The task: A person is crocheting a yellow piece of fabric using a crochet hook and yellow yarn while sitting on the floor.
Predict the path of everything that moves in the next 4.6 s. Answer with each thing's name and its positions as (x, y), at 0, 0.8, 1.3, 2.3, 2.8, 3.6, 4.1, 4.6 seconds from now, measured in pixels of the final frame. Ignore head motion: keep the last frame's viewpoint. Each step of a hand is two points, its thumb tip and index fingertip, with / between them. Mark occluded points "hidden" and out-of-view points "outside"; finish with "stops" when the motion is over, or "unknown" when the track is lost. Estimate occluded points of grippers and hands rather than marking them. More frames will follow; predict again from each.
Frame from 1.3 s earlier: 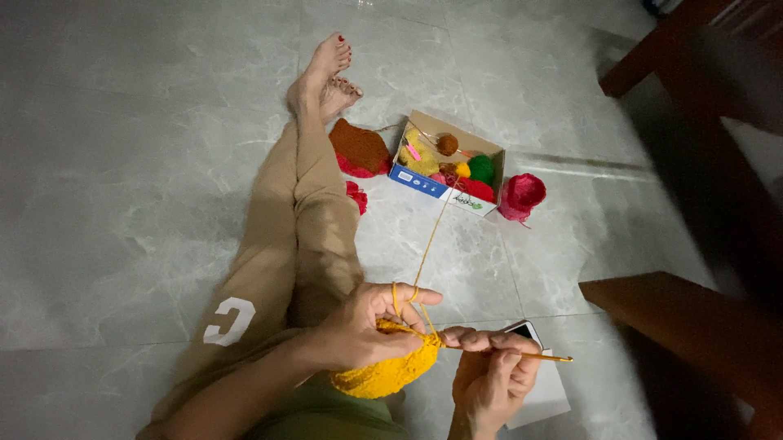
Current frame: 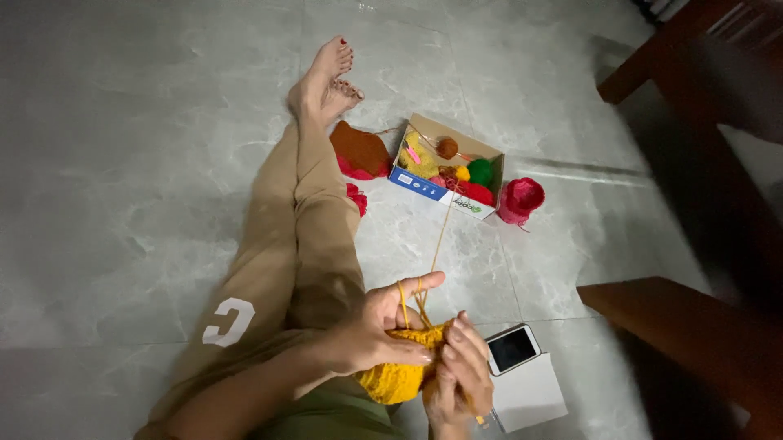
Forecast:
yellow crochet piece: (398, 367) (404, 370) (406, 367) (402, 378) (403, 366) (396, 380) (397, 374) (382, 384)
gold crochet hook: (462, 389) (465, 354) (467, 359) (487, 357) (463, 370) (464, 377) (469, 363) (493, 353)
left hand: (422, 361)/(442, 281) (421, 361)/(436, 275) (427, 349)/(420, 255) (416, 368)/(439, 265) (425, 345)/(417, 255) (421, 349)/(418, 264) (420, 359)/(431, 261) (404, 360)/(440, 274)
right hand: (443, 365)/(442, 354) (462, 356)/(460, 350) (454, 351)/(456, 342) (492, 364)/(480, 351) (438, 340)/(441, 332) (448, 361)/(449, 352) (462, 356)/(458, 352) (514, 352)/(497, 346)

